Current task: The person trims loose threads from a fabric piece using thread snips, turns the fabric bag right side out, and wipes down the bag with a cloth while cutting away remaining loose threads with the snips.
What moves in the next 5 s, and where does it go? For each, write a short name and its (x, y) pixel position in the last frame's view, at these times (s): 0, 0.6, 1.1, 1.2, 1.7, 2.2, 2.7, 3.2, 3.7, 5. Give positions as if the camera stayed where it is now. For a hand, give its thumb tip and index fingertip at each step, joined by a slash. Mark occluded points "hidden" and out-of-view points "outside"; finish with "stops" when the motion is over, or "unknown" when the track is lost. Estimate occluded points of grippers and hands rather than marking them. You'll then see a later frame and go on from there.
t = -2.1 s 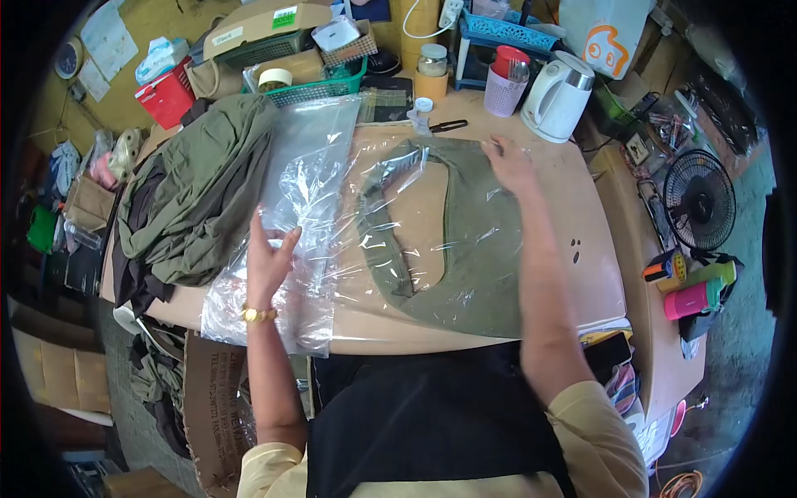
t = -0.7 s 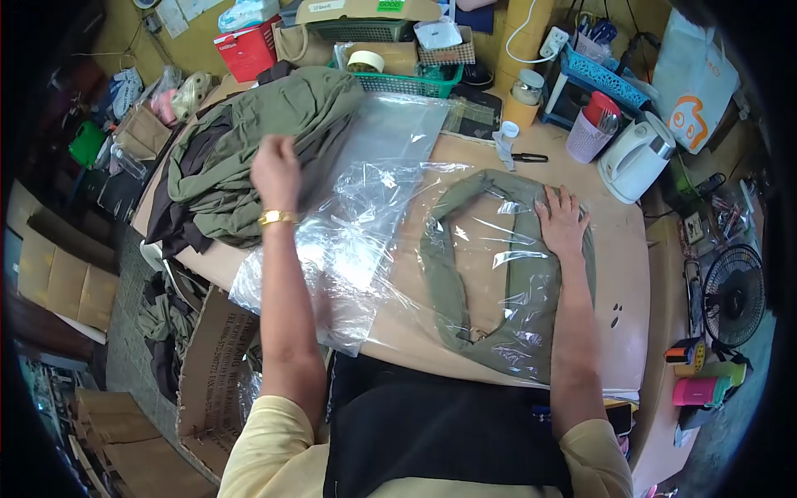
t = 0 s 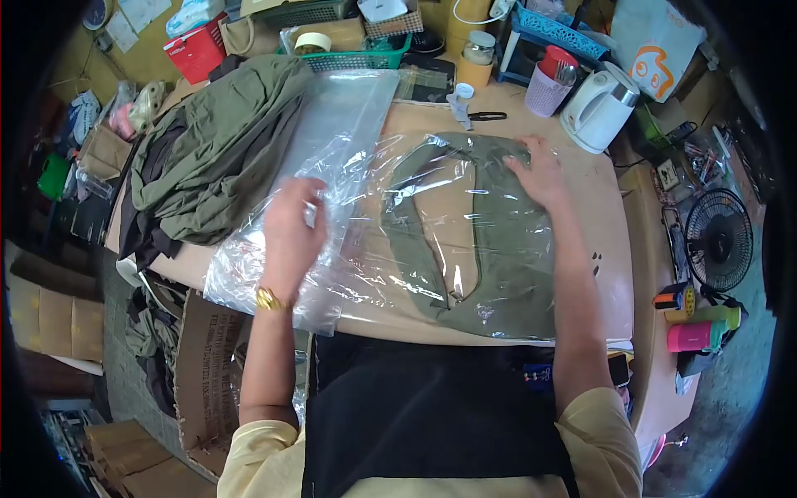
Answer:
olive green bag in clear plastic sleeve: (461, 237) (461, 235) (459, 234) (459, 236) (441, 240) (426, 257) (244, 330) (244, 379) (256, 363) (256, 363)
olive green fabric bag with dark lining: (230, 137) (230, 137) (230, 137) (230, 137) (230, 137) (230, 137) (230, 137) (230, 137) (230, 137) (302, 152)
left hand: (332, 193)/(321, 184) (295, 204)/(263, 179) (295, 202)/(283, 217) (303, 215)/(292, 228) (277, 221)/(253, 194) (258, 220)/(223, 196) (214, 406)/(213, 401) (248, 433)/(229, 438) (199, 173)/(176, 150) (408, 217)/(386, 156)
right hand: (510, 154)/(521, 137) (445, 227)/(457, 192) (551, 237)/(571, 226) (561, 240)/(579, 234) (539, 256)/(535, 236) (542, 251)/(539, 223) (250, 309)/(229, 303) (256, 346)/(242, 340) (435, 151)/(428, 140) (431, 147)/(427, 141)

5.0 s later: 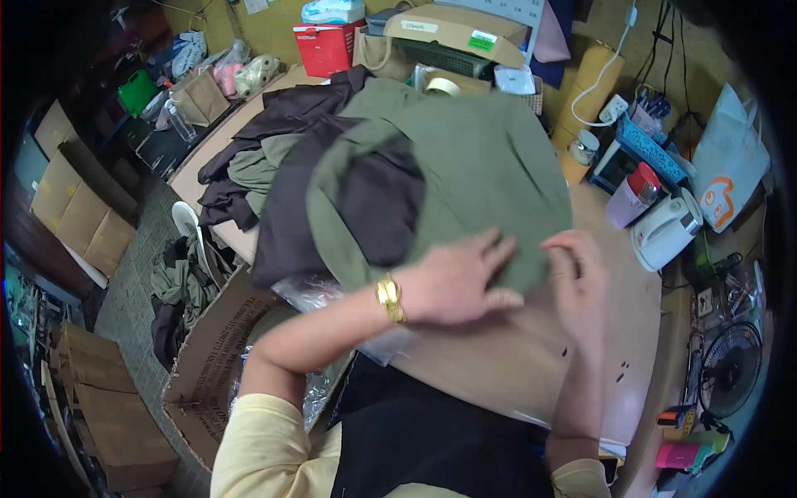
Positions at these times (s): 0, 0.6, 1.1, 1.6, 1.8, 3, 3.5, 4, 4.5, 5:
olive green fabric bag with dark lining: (417, 193) (479, 281) (491, 282) (483, 288) (489, 290) (500, 320) (490, 322) (489, 326) (491, 332) (494, 335)
black thread snips: hidden (500, 282) (633, 318) (541, 323) (578, 306) hidden (476, 259) (500, 277) (506, 277) (511, 283)
left hand: (512, 292)/(505, 234) (432, 313)/(439, 298) (462, 337)/(465, 297) (481, 342)/(492, 299) (488, 377)/(514, 338) (423, 365)/(427, 330) (438, 248)/(434, 226) (433, 260)/(436, 232) (421, 234)/(427, 247) (463, 252)/(469, 250)
right hand: (556, 246)/(553, 239) (492, 284)/(499, 268) (616, 306)/(622, 293) (557, 291)/(545, 290) (562, 292)/(554, 292) (483, 191)/(497, 185) (450, 254)/(456, 253) (471, 267)/(477, 275) (476, 261)/(479, 269) (484, 272)/(489, 272)

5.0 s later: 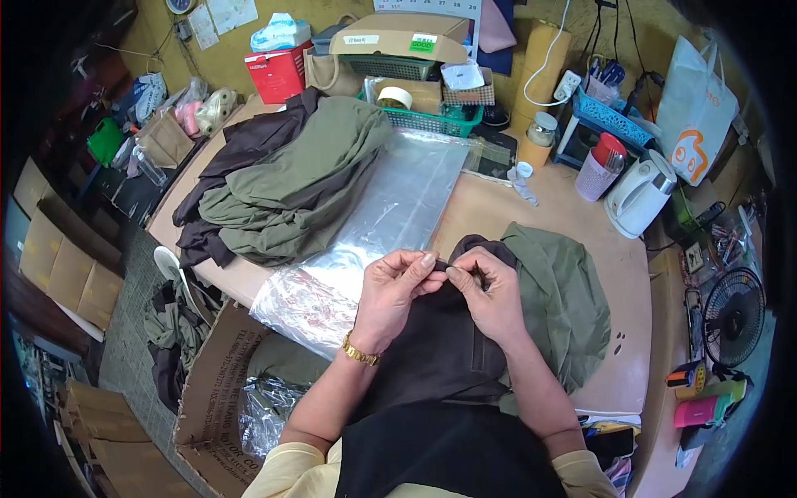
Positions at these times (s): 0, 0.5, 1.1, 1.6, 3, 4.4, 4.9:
olive green fabric bag with dark lining: (479, 330) (482, 329) (487, 334) (491, 326) (493, 334) (486, 309) (500, 281)
black thread snips: (479, 278) (461, 261) (459, 265) (504, 253) (482, 265) hidden (514, 255)
left hand: (423, 255)/(430, 253) (418, 252)/(425, 259) (440, 259)/(437, 263) (427, 261)/(409, 223) (450, 260)/(452, 269) (414, 256)/(404, 279) (425, 274)/(414, 276)
right hand: (447, 271)/(454, 271) (479, 283)/(479, 243) (465, 271)/(477, 267) (472, 248)/(478, 257) (491, 262)/(497, 266) (523, 223)/(529, 201) (514, 257)/(509, 234)

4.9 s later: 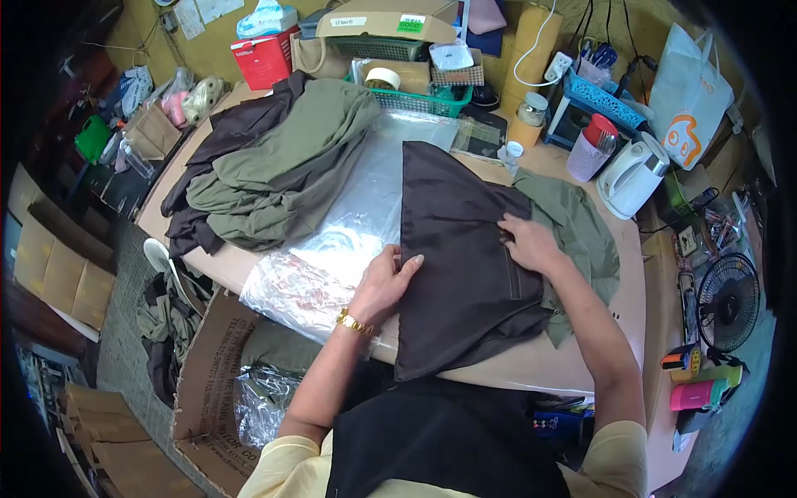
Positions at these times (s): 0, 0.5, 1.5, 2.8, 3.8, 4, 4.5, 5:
olive green fabric bag with dark lining: (492, 259) (502, 251) (505, 248) (491, 250) (480, 240) (487, 244) (489, 242) (480, 240)
black thread snips: (506, 233) (451, 232) (429, 231) (468, 232) (455, 230) (468, 232) (464, 238) (413, 253)
left hand: (416, 253)/(405, 255) (365, 268)/(360, 285) (424, 247)/(406, 225) (395, 256)/(388, 257) (375, 243)/(380, 252) (409, 232)/(399, 229) (349, 233)/(349, 248) (337, 225)/(345, 228)
right hand: (505, 235)/(500, 212) (453, 238)/(452, 209) (430, 231)/(444, 228) (445, 217)/(461, 220) (432, 228)/(447, 207) (453, 225)/(466, 215) (445, 233)/(459, 218) (421, 257)/(411, 243)

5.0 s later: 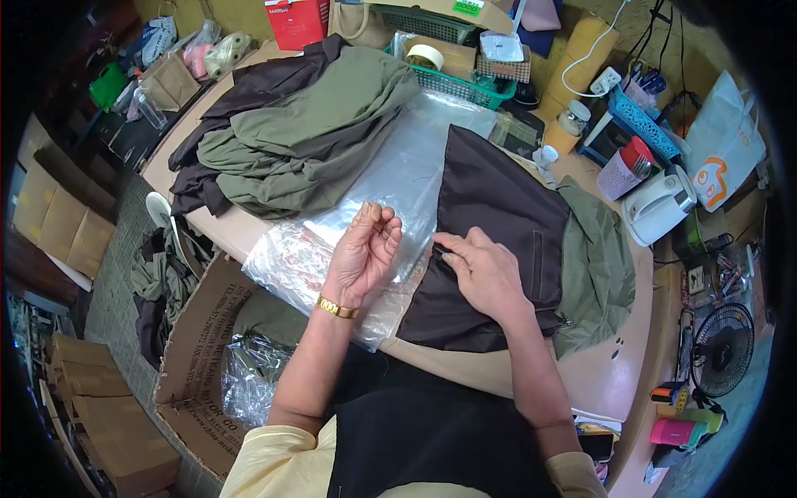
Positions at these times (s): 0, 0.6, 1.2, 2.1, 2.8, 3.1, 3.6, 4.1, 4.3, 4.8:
olive green fabric bag with dark lining: (516, 247) (516, 248) (524, 253) (544, 251) (531, 244) (526, 241) (525, 243) (524, 240) (545, 235) (542, 233)
black thread snips: (443, 248) (477, 226) (502, 210) (512, 198) (448, 259) (427, 274) (420, 270) (475, 226) (503, 211) (507, 217)
left hand: (366, 205)/(374, 210) (377, 201)/(384, 211) (430, 168)/(405, 168) (444, 279)/(426, 289) (383, 252)/(393, 273) (386, 256)/(397, 280) (387, 258)/(397, 282) (421, 283)/(399, 263) (415, 296)/(404, 306) (413, 264)/(404, 249)
right hand: (451, 254)/(442, 237) (463, 221)/(470, 205) (497, 196)/(498, 199) (511, 189)/(514, 193) (438, 262)/(443, 238) (433, 283)/(432, 263) (427, 276)/(434, 264) (469, 225)/(485, 208) (495, 211)/(509, 199) (501, 212)/(508, 203)

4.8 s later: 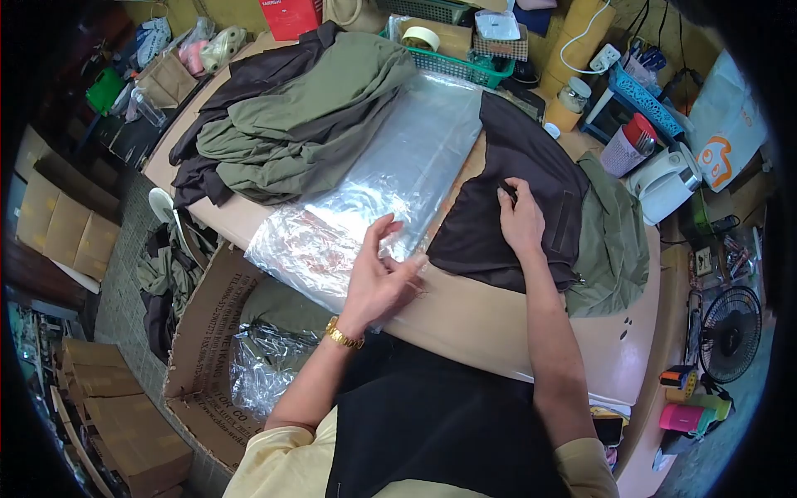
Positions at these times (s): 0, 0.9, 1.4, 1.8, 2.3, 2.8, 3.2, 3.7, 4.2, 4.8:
black thread snips: (509, 193) (499, 211) (443, 263) (487, 233) (490, 228) (498, 238) (462, 234) (468, 210) (506, 199) (504, 205)
left hand: (413, 240)/(405, 226) (414, 248)/(425, 245) (416, 249)/(428, 252) (415, 250)/(432, 255) (398, 219)/(393, 206) (428, 225)/(426, 237) (425, 221)/(422, 232) (416, 218)/(413, 222) (444, 236)/(440, 232) (454, 236)/(451, 233)
right hand: (503, 188)/(510, 179) (483, 211)/(490, 198) (452, 269)/(458, 253) (467, 237)/(484, 208) (484, 231)/(497, 215) (488, 236)/(502, 214) (460, 240)/(466, 222) (465, 213)/(480, 195) (500, 201)/(511, 190) (499, 205)/(509, 192)

